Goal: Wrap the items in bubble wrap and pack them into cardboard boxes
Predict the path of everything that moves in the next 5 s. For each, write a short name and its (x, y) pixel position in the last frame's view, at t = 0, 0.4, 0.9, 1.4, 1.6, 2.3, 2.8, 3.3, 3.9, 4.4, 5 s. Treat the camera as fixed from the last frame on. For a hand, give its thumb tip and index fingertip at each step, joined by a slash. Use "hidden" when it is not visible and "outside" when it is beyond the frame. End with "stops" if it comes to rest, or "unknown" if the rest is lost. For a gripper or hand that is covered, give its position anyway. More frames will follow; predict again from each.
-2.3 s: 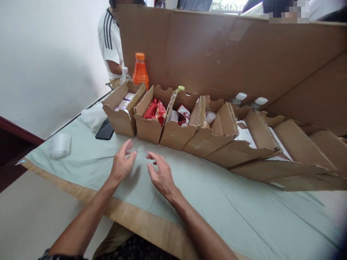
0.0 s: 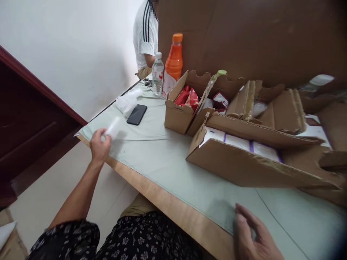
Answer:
long bubble wrap strip: (113, 129) (191, 204) (183, 197) (187, 198) (203, 193) (207, 199) (212, 205) (209, 203) (223, 214) (191, 192) (192, 191)
left hand: (110, 136)/(111, 131) (174, 215)/(195, 215) (160, 189)/(163, 177) (154, 177)/(155, 175) (149, 174)/(148, 162) (165, 172)/(158, 153) (183, 194)/(188, 178) (182, 197)/(187, 182) (218, 235)/(221, 216) (186, 187)/(188, 171) (178, 180)/(185, 172)
right hand: (236, 212)/(233, 205) (215, 220)/(219, 203) (200, 207)/(211, 197) (218, 217)/(215, 212) (240, 222)/(239, 211) (269, 231)/(279, 214) (210, 204)/(209, 189) (302, 258)/(304, 248) (305, 256)/(312, 259) (230, 213)/(221, 199) (204, 201)/(200, 191)

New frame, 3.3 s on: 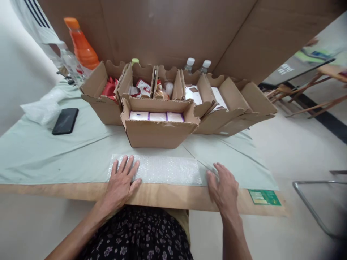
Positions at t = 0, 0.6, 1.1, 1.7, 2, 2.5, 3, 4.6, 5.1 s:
long bubble wrap strip: (157, 170) (163, 172) (139, 169) (139, 167) (140, 167) (138, 167) (138, 166) (161, 115) (122, 148)
left hand: (137, 177)/(139, 162) (163, 187)/(165, 174) (133, 167)/(134, 153) (127, 165)/(131, 156) (129, 166)/(134, 161) (119, 162)/(117, 162) (120, 169)/(120, 156) (151, 97)/(137, 101) (142, 134)/(133, 122)
right hand: (206, 170)/(208, 164) (200, 168)/(205, 167) (158, 167)/(155, 161) (148, 170)/(145, 164) (154, 159)/(152, 157) (155, 166)/(158, 168) (156, 177)/(156, 164) (179, 116)/(178, 123) (177, 135)/(179, 130)

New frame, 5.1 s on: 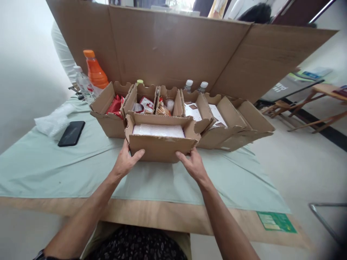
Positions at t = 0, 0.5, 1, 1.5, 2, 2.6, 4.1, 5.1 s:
cardboard box of purple and white packs: (161, 139) (126, 164) (129, 167) (64, 160) (74, 131) (88, 112) stops
left hand: (143, 149)/(135, 137) (101, 187)/(91, 167) (106, 199)/(88, 177) (81, 194)/(21, 193) (90, 153)/(42, 152) (104, 139)/(101, 134) (116, 174)/(112, 161) (115, 174)/(111, 162)
right hand: (178, 151)/(180, 145) (155, 186)/(157, 175) (152, 180)/(153, 168) (94, 142)/(94, 127) (106, 158)/(102, 153) (108, 156)/(102, 158) (203, 203)/(207, 191) (205, 211)/(206, 198)

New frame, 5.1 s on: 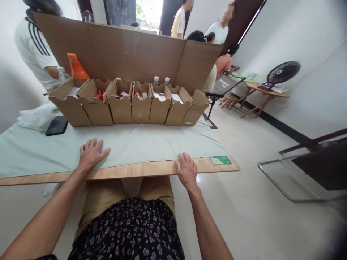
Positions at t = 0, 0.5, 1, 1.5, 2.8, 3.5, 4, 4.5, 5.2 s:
cardboard box of red and pink packets: (196, 107) (196, 107) (200, 115) (186, 130) (187, 128) (187, 128) (187, 128) (187, 128) (163, 138)
small bubble wrap sheet: hidden hidden hidden hidden (165, 106) (130, 124) (132, 121) (136, 117) (136, 117)
left hand: (106, 149)/(102, 142) (106, 149)/(101, 144) (105, 154)/(102, 143) (129, 149)/(127, 137) (154, 152)/(145, 128) (126, 135)/(131, 135) (122, 139)/(115, 136) (136, 143)/(134, 126) (150, 157)/(146, 157)
right hand: (177, 161)/(178, 154) (202, 142)/(197, 138) (202, 111)/(203, 115) (176, 103)/(174, 110) (167, 125)/(168, 130) (140, 138)/(139, 141) (142, 131)/(142, 139) (189, 150)/(186, 153) (181, 151)/(182, 152)

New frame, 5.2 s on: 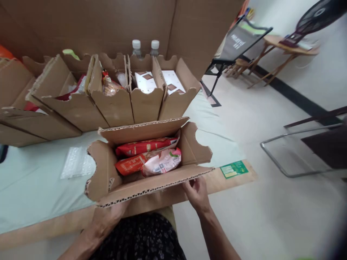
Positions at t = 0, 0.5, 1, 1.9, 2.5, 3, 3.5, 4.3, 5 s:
cardboard box of red and pink packets: (149, 162) (146, 161) (168, 140) (186, 125) stops
small bubble wrap sheet: (79, 163) (79, 163) (79, 163) (81, 161) (100, 169) (108, 166) (110, 165) (117, 166) (117, 166)
small bubble wrap sheet: hidden hidden hidden hidden hidden hidden hidden (89, 172) (102, 169)
left hand: (133, 190)/(129, 187) (125, 195)/(124, 198) (147, 172)/(144, 156) (74, 160)/(70, 157) (83, 164)/(78, 153) (94, 164)/(87, 151) (95, 163)/(89, 150) (90, 166)/(88, 154) (100, 164)/(92, 152)
right hand: (179, 175)/(181, 172) (172, 175)/(176, 171) (185, 158)/(189, 151) (113, 160)/(112, 148) (145, 137)/(138, 129) (147, 66)/(145, 70) unknown

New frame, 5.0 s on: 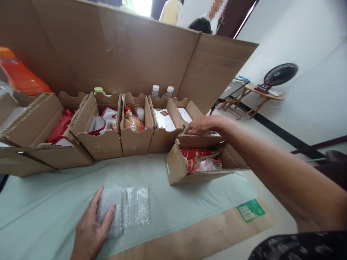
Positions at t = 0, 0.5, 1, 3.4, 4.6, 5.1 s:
small bubble wrap sheet: (110, 211) (108, 208) (102, 208) hidden hidden hidden
small bubble wrap sheet: (98, 123) (98, 123) (98, 123) (97, 118) (123, 200) (123, 200)
small bubble wrap sheet: (63, 142) hidden hidden hidden (59, 135) (48, 131)
left hand: (109, 204)/(101, 187) (108, 204)/(99, 185) (98, 205)/(88, 185) (109, 211)/(112, 198) (110, 218)/(115, 202) (110, 215)/(114, 202)

